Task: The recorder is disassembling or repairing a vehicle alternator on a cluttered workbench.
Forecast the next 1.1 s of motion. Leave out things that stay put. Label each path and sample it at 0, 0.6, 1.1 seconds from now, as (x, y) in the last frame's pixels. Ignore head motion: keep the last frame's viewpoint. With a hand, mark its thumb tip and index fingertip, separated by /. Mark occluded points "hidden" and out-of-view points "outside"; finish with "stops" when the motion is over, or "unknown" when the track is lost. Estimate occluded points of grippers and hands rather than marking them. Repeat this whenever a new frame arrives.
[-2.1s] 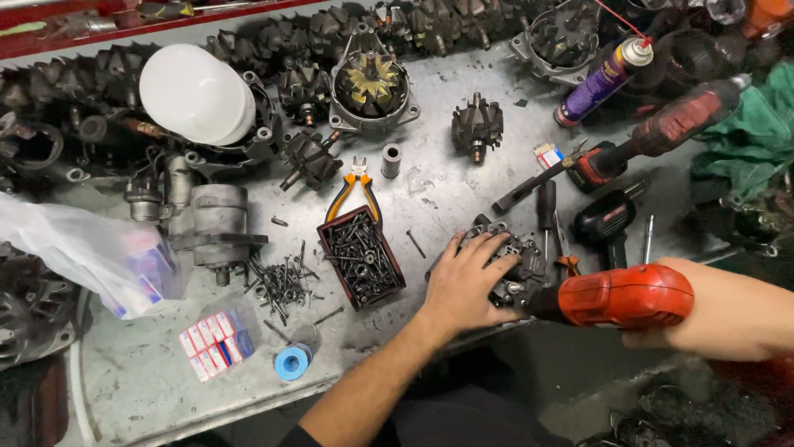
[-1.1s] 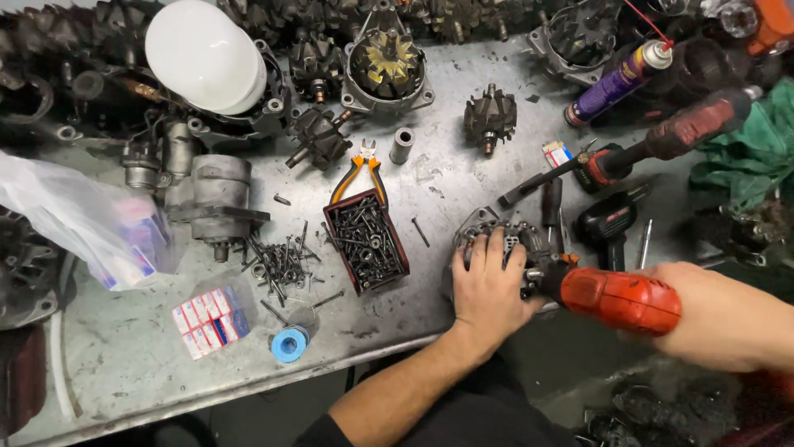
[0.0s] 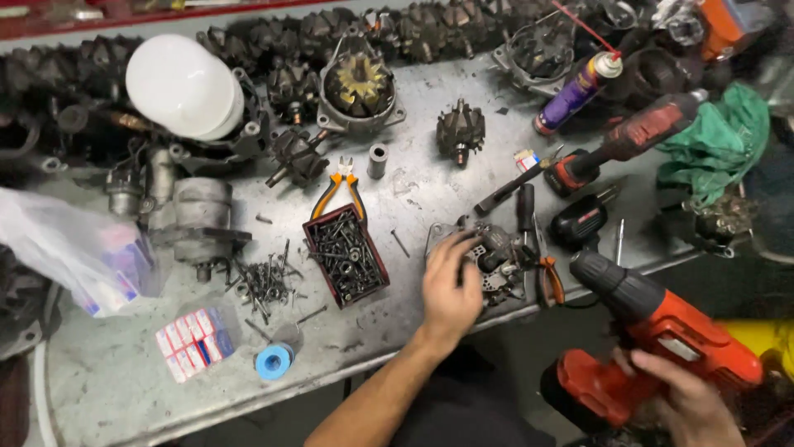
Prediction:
red cordless drill: (676, 333) (676, 393) (676, 391)
alternator with perforated rear plate: (481, 264) (482, 284) (486, 281)
left hand: (478, 260)/(484, 236) (514, 268)/(517, 263) (517, 263)/(511, 270)
right hand: (640, 356)/(639, 311) (657, 430)/(640, 392) (671, 421)/(651, 406)

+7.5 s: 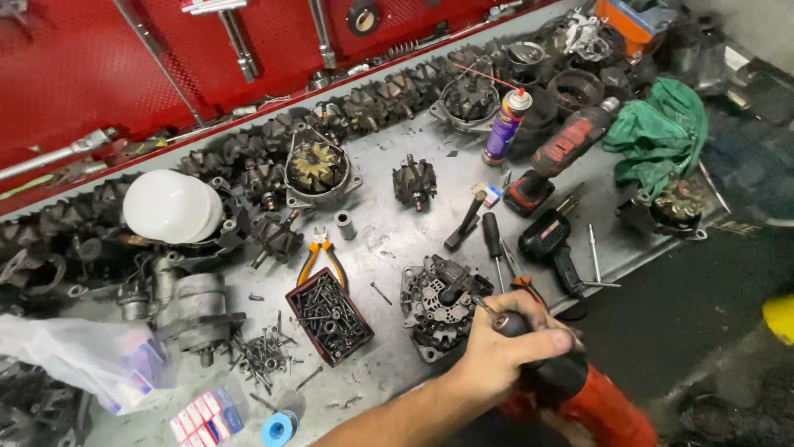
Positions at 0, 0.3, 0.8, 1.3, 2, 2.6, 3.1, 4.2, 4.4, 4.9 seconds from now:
red cordless drill: (588, 397) (552, 390) (583, 392) (551, 381) (575, 373) (565, 359) (556, 396) (603, 345) (620, 335) (591, 311)
left hand: (563, 339)/(540, 332) (552, 333)/(536, 334) (541, 347)/(522, 338) (523, 321)/(526, 298) (517, 350)/(515, 345) (527, 373)/(547, 325) (516, 376)/(548, 316) (446, 340)/(424, 306) (451, 336)/(428, 296) (459, 333)/(429, 276)
right hand: (551, 425)/(556, 371) (545, 393)/(543, 371) (542, 419)/(533, 381) (532, 392)/(543, 356) (548, 413)/(531, 377) (530, 404)/(524, 366) (556, 385)/(546, 356) (591, 382)/(588, 356) (611, 377)/(607, 350) (597, 356)/(581, 321)

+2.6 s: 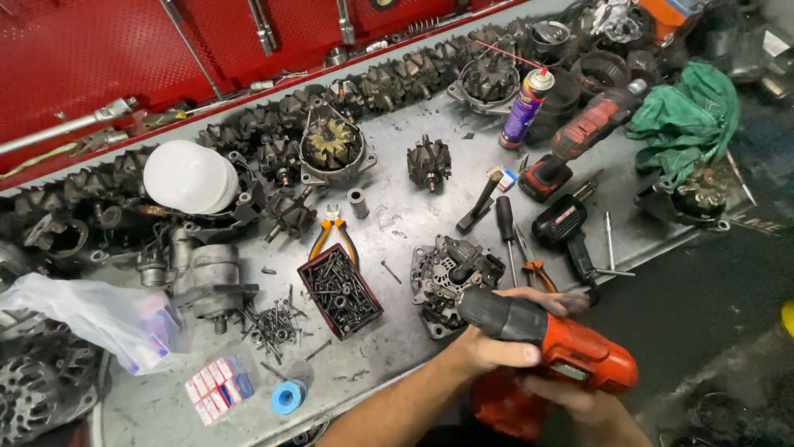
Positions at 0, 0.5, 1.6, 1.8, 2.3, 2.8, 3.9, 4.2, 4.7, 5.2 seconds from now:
red cordless drill: (571, 348) (560, 382) (610, 337) (629, 327) (600, 302) (600, 295) (541, 282) (511, 292) (527, 290) (534, 285)
alternator with perforated rear plate: (453, 281) (453, 281) (440, 285) (440, 284) (438, 283) (437, 281) (435, 283) (439, 281) (433, 280) (429, 283)
left hand: (532, 357)/(554, 312) (520, 360)/(556, 303) (451, 324)/(431, 290) (457, 320)/(435, 280) (465, 318)/(437, 261) (465, 318)/(439, 261) (460, 332)/(450, 256) (460, 336)/(463, 258) (485, 319)/(451, 255) (491, 312)/(445, 260)
right hand: (532, 391)/(528, 354) (560, 373)/(551, 343) (596, 373)/(594, 347) (616, 369)/(614, 342) (604, 346)/(590, 312) (608, 342)/(582, 299) (576, 305)/(583, 301) (532, 314)/(538, 316) (567, 305)/(554, 309) (577, 302)/(574, 304)

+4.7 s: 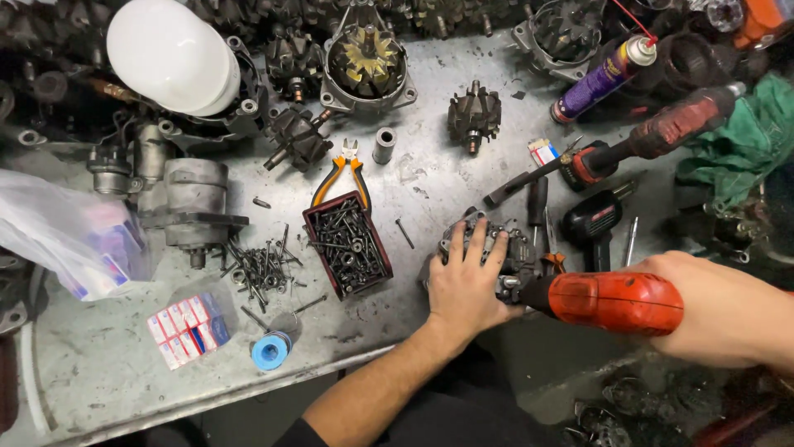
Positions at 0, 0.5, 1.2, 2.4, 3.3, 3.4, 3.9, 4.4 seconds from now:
red cordless drill: (605, 302) (608, 295) (666, 252) (623, 223) (605, 206) stops
alternator with perforated rear plate: (486, 261) (480, 262) (494, 258) (494, 257) (498, 257) stops
left hand: (517, 305)/(502, 231) (524, 299)/(492, 234) (512, 305)/(524, 224) (509, 303)/(508, 216) stops
right hand: (658, 332)/(636, 331) (661, 328)/(655, 328) (661, 309)/(627, 261) (640, 277)/(601, 238) (634, 256)/(599, 229) (634, 254)/(600, 229) (632, 259)/(572, 221) (631, 257)/(584, 222)

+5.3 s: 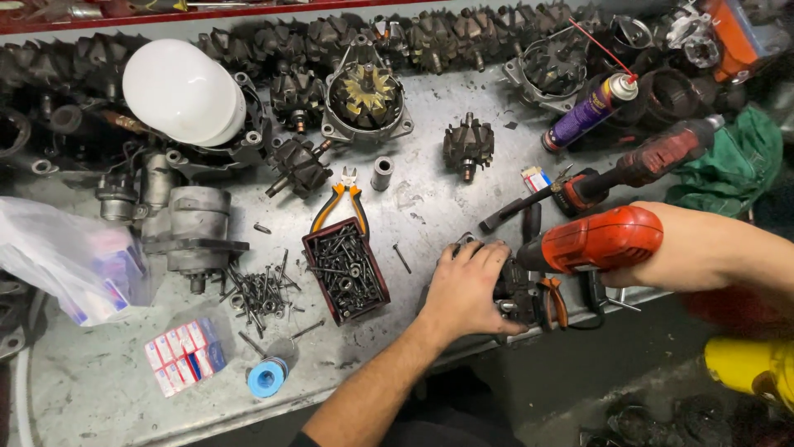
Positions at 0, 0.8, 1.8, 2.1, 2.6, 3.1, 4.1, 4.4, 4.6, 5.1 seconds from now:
right hand: (617, 286)/(582, 267) (616, 284)/(617, 277) (612, 276)/(622, 270) (613, 278)/(622, 257) (617, 276)/(624, 265) (621, 287)/(595, 265) (627, 285)/(593, 250) (623, 280)/(596, 258) (623, 279)/(591, 252) (623, 281)/(581, 250)

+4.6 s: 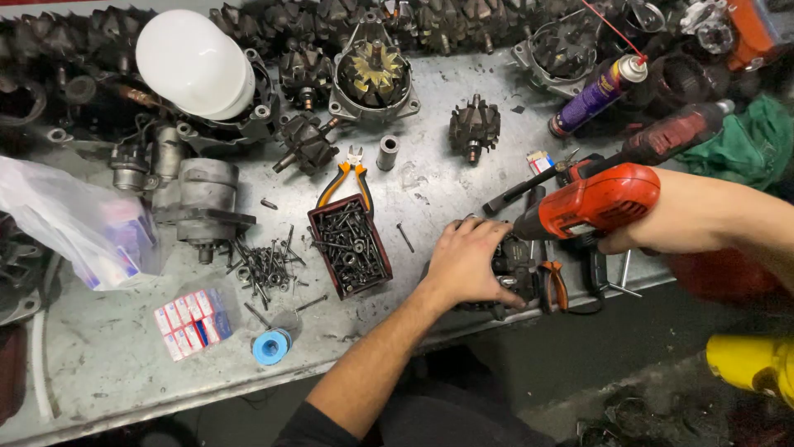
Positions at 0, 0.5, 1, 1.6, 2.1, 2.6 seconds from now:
right hand: (618, 252)/(589, 227) (619, 253)/(579, 224) (616, 249)/(585, 227) (617, 252)/(581, 228) (611, 249)/(573, 226) (617, 249)/(602, 233)

